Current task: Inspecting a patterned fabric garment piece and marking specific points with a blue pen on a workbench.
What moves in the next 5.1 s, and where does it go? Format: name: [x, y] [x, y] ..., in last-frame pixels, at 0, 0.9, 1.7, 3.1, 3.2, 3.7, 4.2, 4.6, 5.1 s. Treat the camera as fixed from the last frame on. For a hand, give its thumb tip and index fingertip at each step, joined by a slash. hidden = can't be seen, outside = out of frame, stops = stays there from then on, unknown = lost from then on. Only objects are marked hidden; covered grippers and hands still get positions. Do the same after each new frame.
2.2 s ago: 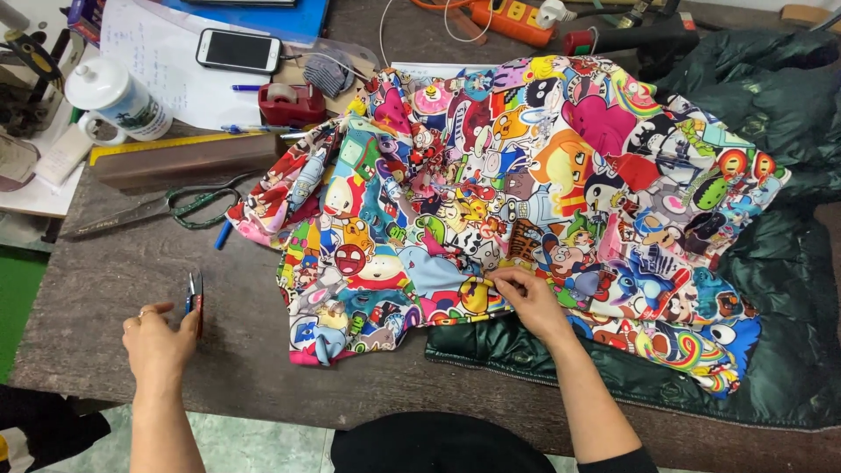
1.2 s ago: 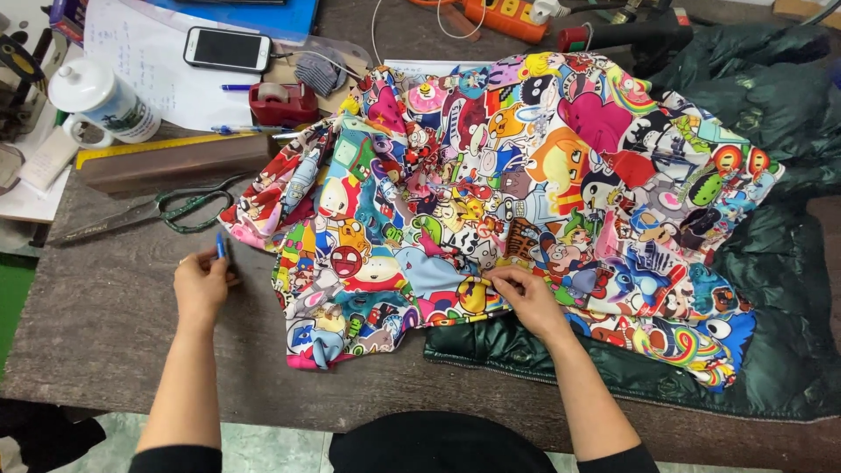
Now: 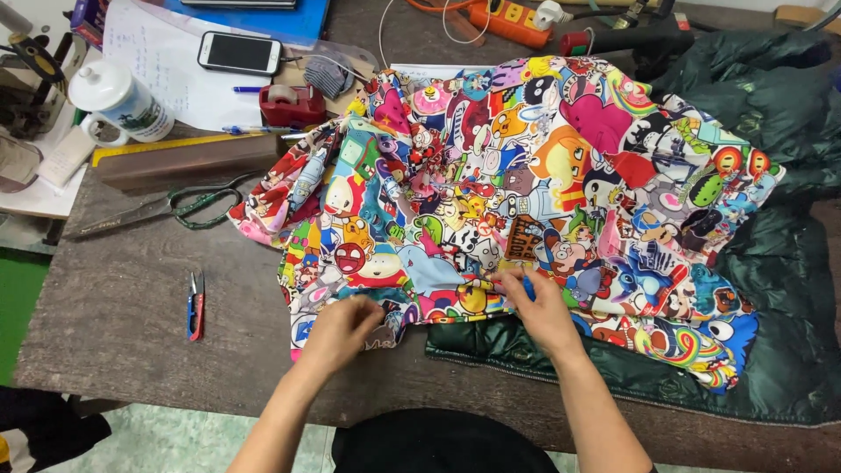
blue pen-like seam ripper: [528, 286] [493, 309] [491, 309] [516, 301] [517, 300] [511, 302] [497, 310] stops
left hand: [381, 318]/[380, 314] [410, 329]/[403, 316] [415, 318]/[409, 319] [377, 267]/[344, 250] [376, 262]/[346, 249] [387, 262]/[382, 264] [413, 300]/[406, 285] [415, 276]/[417, 282] [453, 302]/[432, 276]
right hand: [502, 271]/[491, 274] [470, 313]/[465, 307] [468, 308]/[464, 306] [487, 296]/[479, 280] [489, 295]/[481, 279] [484, 298]/[474, 285] [472, 308]/[465, 296] [468, 308]/[464, 301] [465, 316]/[463, 309]

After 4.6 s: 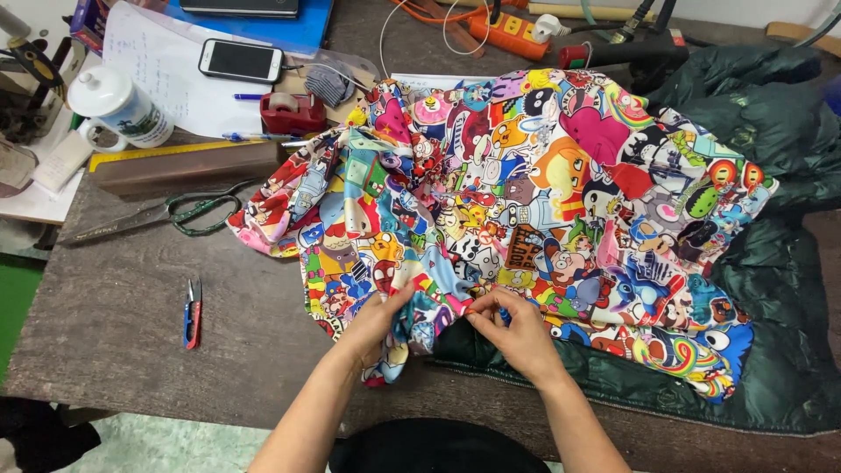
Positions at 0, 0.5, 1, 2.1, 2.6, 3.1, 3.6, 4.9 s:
blue pen-like seam ripper: [503, 317] [503, 319] [531, 312] [548, 317] [541, 347] [528, 333] [541, 347] [538, 347]
left hand: [417, 284]/[418, 290] [456, 310]/[434, 284] [479, 299]/[463, 278] [490, 310]/[476, 286] [481, 299]/[466, 264] [480, 300]/[467, 266] [479, 300]/[466, 267] [478, 303]/[470, 275]
right hand: [471, 316]/[467, 309] [468, 325]/[466, 318] [495, 299]/[485, 295] [503, 301]/[499, 298] [508, 327]/[498, 294] [519, 319]/[496, 296] [510, 326]/[493, 299] [505, 328]/[492, 306]

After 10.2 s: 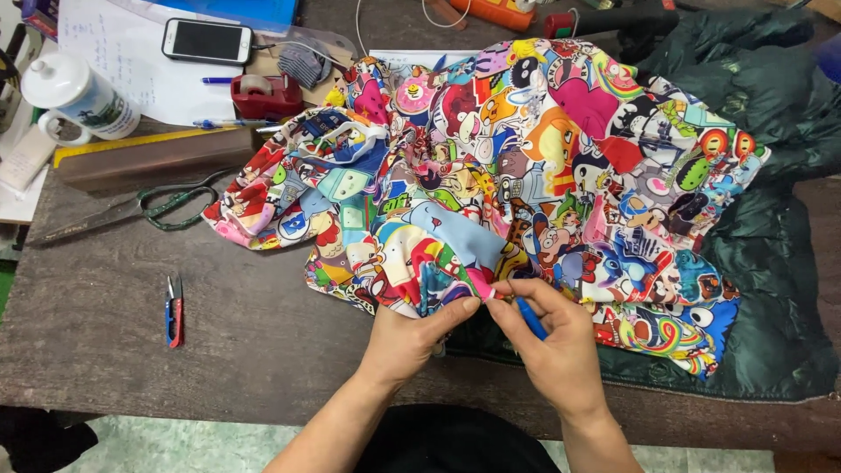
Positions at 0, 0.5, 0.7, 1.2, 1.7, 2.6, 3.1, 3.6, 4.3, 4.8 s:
blue pen-like seam ripper: [530, 317] [533, 319] [539, 345] [539, 348] [535, 347] stops
right hand: [495, 305]/[495, 292] [499, 306]/[502, 274] [507, 319]/[490, 293] [503, 320]/[490, 292] [501, 316]/[492, 291] [498, 318]/[490, 291] stops

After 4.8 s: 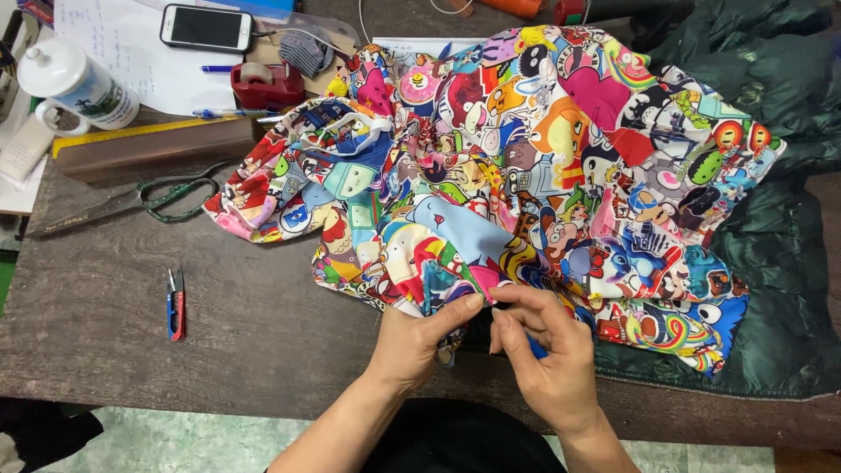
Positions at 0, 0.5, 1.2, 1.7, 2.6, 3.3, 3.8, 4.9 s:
colorful cartoon-print shirt: [507, 196] [506, 196] [505, 197] [503, 200] [501, 204] [496, 201] [488, 199] [487, 199]
blue pen-like seam ripper: [532, 344] [528, 337] [537, 295] [515, 304] [495, 320] [491, 321] [564, 295] [763, 323]
left hand: [478, 300]/[473, 279] [482, 304]/[475, 280] [446, 282]/[434, 273] [359, 272]/[360, 288] [383, 254]/[369, 263] [298, 224]/[283, 199] [321, 235]/[303, 225] [306, 225]/[310, 237]
right hand: [499, 318]/[494, 292] [493, 305]/[493, 307] [509, 285]/[506, 289] [485, 300]/[486, 306] [465, 322]/[472, 328] [461, 323]/[470, 331] [539, 286]/[532, 284] [742, 312]/[745, 314]

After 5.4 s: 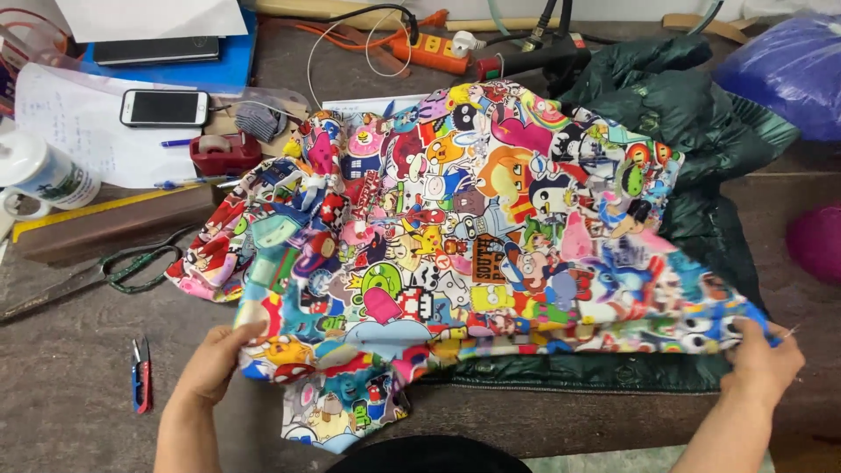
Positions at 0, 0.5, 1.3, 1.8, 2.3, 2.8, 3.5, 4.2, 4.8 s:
blue pen-like seam ripper: [762, 328] [686, 312] [582, 303] stops
left hand: [267, 327]/[274, 339] [287, 324]/[286, 331] [287, 324]/[288, 330] [287, 325]/[288, 330] [294, 322]/[288, 337] stops
right hand: [739, 320]/[758, 324] [662, 294]/[664, 287] [557, 288]/[553, 292] stops

